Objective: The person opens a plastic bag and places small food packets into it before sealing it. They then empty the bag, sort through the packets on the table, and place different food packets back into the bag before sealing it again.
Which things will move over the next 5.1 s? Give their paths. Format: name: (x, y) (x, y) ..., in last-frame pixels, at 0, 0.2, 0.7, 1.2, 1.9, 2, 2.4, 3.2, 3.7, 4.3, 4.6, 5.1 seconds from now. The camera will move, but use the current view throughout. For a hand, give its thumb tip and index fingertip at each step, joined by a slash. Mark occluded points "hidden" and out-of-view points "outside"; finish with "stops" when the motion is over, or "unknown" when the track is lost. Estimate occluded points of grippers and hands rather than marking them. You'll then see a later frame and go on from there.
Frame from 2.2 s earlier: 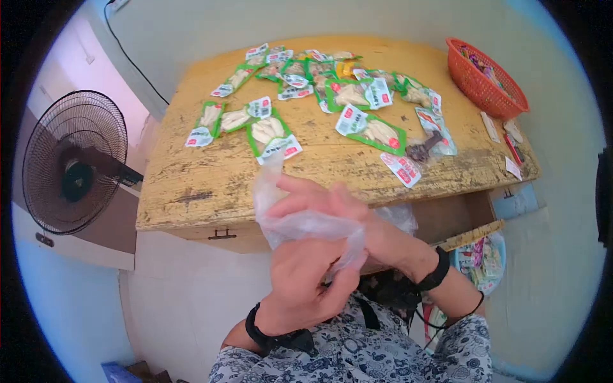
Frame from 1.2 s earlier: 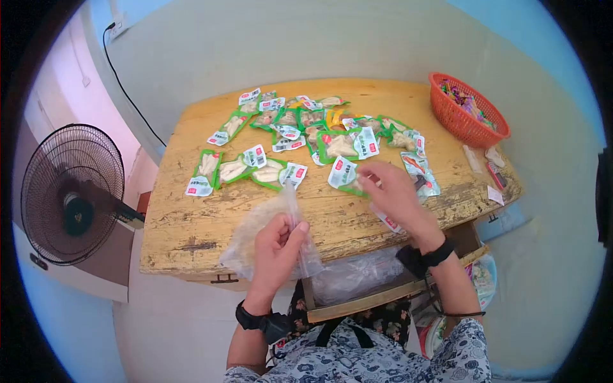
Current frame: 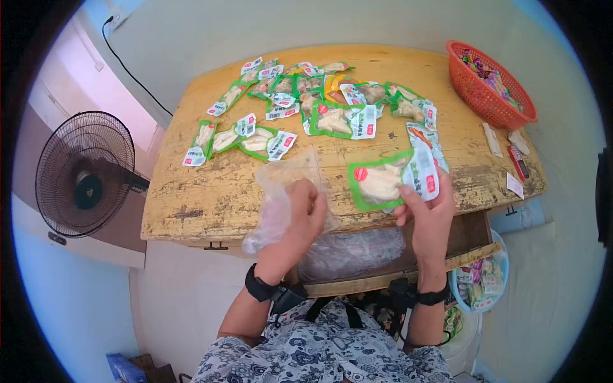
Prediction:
clear zip plastic bag: (287, 196) (284, 194) (281, 195) (277, 200) (281, 208) (273, 204) (273, 205) (268, 197) (268, 189) (275, 191) (275, 192) (278, 187)
green and white food packet: (393, 179) (395, 186) (352, 192) (318, 199) (290, 196) (291, 197) (281, 202) (292, 188) hidden hidden hidden hidden
green and white food packet: (342, 120) (342, 120) (342, 120) (342, 120) (342, 120) (342, 120) (342, 120) (363, 152) (311, 209) (293, 209) (289, 204) (273, 197)
left hand: (324, 196)/(311, 201) (316, 196)/(312, 200) (303, 202)/(303, 207) (297, 207)/(300, 209) (288, 211)/(291, 210) (283, 203)/(286, 202) (278, 193)/(283, 197) (282, 178)/(285, 182) (292, 189)/(292, 190) (315, 248)/(289, 193) (296, 229)/(273, 187) (295, 232)/(289, 206)
right hand: (406, 186)/(420, 164) (408, 195)/(433, 161) (364, 203)/(390, 159) (337, 211)/(337, 197) (304, 210)/(322, 215) (308, 216)/(323, 214) (376, 133)/(392, 130) (404, 150)/(414, 148) (325, 217)/(333, 209) (326, 221)/(338, 185) (315, 211)/(328, 164) (303, 165)/(304, 151)

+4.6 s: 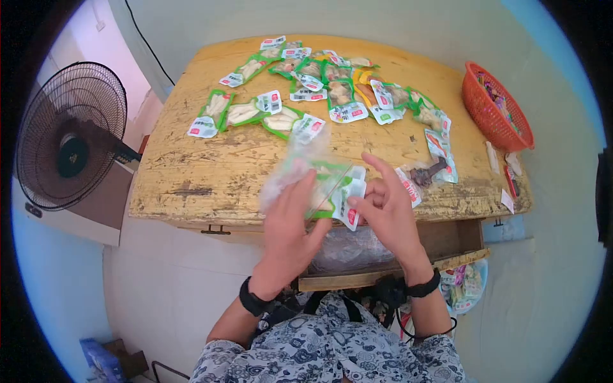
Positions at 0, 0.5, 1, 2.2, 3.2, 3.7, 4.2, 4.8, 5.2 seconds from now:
clear zip plastic bag: (299, 177) (303, 173) (305, 174) (308, 164) (305, 167) (291, 169) (289, 176) stops
green and white food packet: (328, 191) (314, 182) (305, 177) hidden hidden hidden hidden hidden hidden
green and white food packet: (292, 124) (292, 124) (295, 123) (378, 193) (324, 174) (301, 166) stops
green and white food packet: (252, 109) (252, 109) (252, 109) (252, 109) (252, 109) (252, 109) (255, 107) (305, 168) (377, 266)
left hand: (328, 218)/(314, 172) (329, 222)/(329, 194) (327, 227)/(330, 200) (342, 201)/(344, 194) (311, 222)/(318, 208) (279, 205)/(281, 189) (243, 126)/(236, 107) (272, 190)/(273, 165) (361, 268)/(360, 240)
right hand: (352, 202)/(368, 157) (349, 153)/(348, 139) (304, 135)/(320, 118) (405, 190)/(409, 183) (345, 177)/(352, 161) (363, 165)/(369, 149) (377, 233)/(375, 224) (402, 240)/(401, 227) (395, 259)/(394, 247)

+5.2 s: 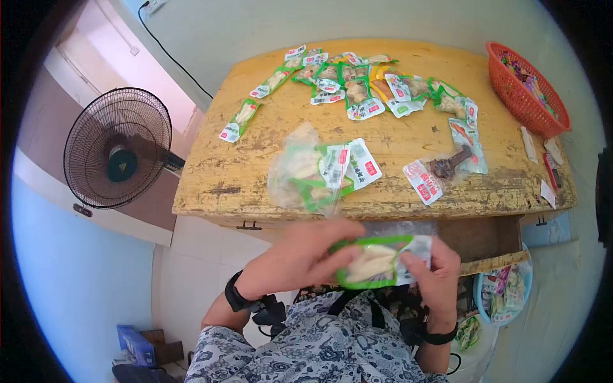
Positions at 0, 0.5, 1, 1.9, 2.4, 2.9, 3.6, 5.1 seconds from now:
clear zip plastic bag: (305, 174) (298, 161) (293, 164) (301, 185) (301, 185) (301, 185) (302, 178) (307, 180)
green and white food packet: (381, 261) (394, 180) (353, 181) (310, 190) (310, 190) (310, 190) hidden hidden
green and white food packet: (239, 120) (239, 120) (239, 120) (241, 118) (234, 118) (383, 182) (403, 197) (323, 162)
left hand: (357, 260)/(359, 232) (330, 188)/(320, 182) (324, 181)/(323, 179) (236, 119)/(226, 109) (237, 121)/(228, 107) (354, 231)/(371, 203) (348, 202)/(337, 179) (344, 188)/(344, 175)
right hand: (404, 255)/(406, 243) (423, 187)/(419, 172) (371, 182)/(366, 171) (382, 216)/(380, 198) (380, 222)/(375, 211) (372, 257)/(389, 187) (414, 211)/(420, 183) (355, 166)/(356, 134)

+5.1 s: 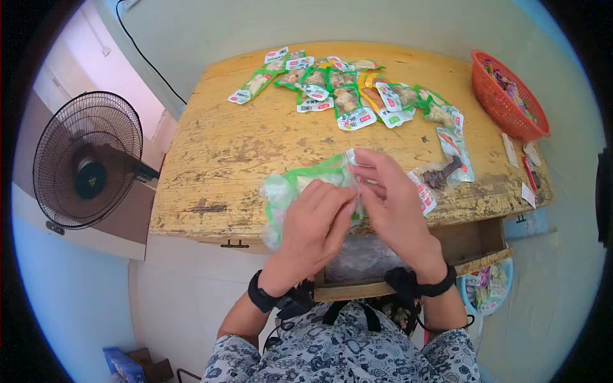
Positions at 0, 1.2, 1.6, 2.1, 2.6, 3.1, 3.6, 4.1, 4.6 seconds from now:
clear zip plastic bag: (302, 196) (340, 168) (357, 186) (354, 178) (359, 126) (366, 150) (360, 124) (350, 126) (340, 134)
left hand: (350, 207)/(352, 195) (326, 190)/(295, 117) (354, 216)/(324, 130) (339, 187)/(337, 157) (289, 88)/(284, 70) (345, 190)/(309, 97) (363, 178)/(363, 161) (374, 204)/(371, 167) (356, 196)/(355, 172)
right hand: (360, 184)/(363, 151) (396, 154)/(385, 87) (403, 183)/(400, 118) (425, 175)/(423, 170) (455, 78)/(454, 76) (454, 113)/(450, 109) (454, 133)/(454, 120) (399, 188)/(403, 170) (402, 190)/(409, 169)

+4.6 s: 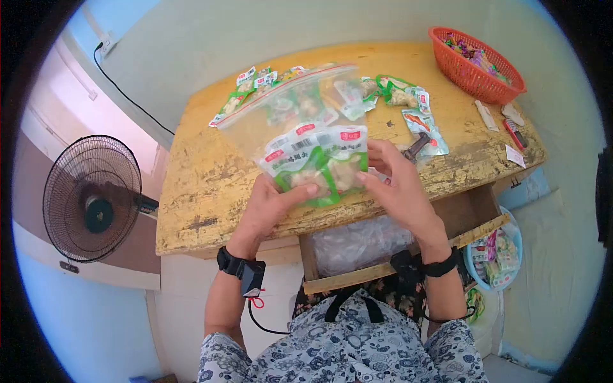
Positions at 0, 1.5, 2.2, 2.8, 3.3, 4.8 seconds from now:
clear zip plastic bag: (302, 136) (307, 140) (361, 147) (321, 131) (323, 143) (325, 150)
left hand: (316, 187)/(314, 167) (307, 189)/(308, 171) (350, 242)/(336, 195) (288, 202)/(283, 151) (304, 203)/(303, 170) (317, 191)/(303, 156)
right hand: (358, 173)/(363, 153) (369, 179)/(375, 178) (346, 197)/(357, 175) (350, 182)/(347, 145) (347, 196)/(343, 155) (351, 170)/(347, 143)

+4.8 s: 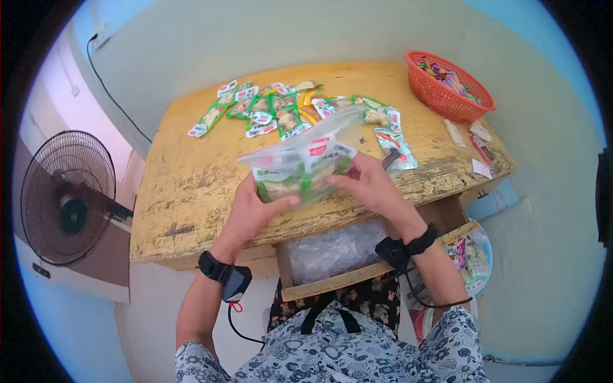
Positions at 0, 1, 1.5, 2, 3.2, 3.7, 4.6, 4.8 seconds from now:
clear zip plastic bag: (305, 161) (325, 188) (310, 174) (304, 168) (296, 167) (294, 168) (295, 177) (297, 179)
green and white food packet: (306, 85) (306, 85) (306, 85) (305, 86) (349, 75) (359, 52) (309, 80) (315, 82)
left hand: (297, 199)/(284, 166) (296, 207)/(295, 187) (290, 200)/(288, 180) (283, 197)/(280, 180) (288, 198)/(284, 181) (295, 201)/(288, 177) (278, 183)/(275, 156) (278, 173)/(283, 158)
right hand: (329, 180)/(325, 155) (322, 128)/(318, 123) (296, 113)/(293, 113) (313, 80)/(310, 77) (355, 70)/(350, 71) (382, 66)/(376, 43) (316, 98)/(316, 82) (324, 103)/(324, 85)

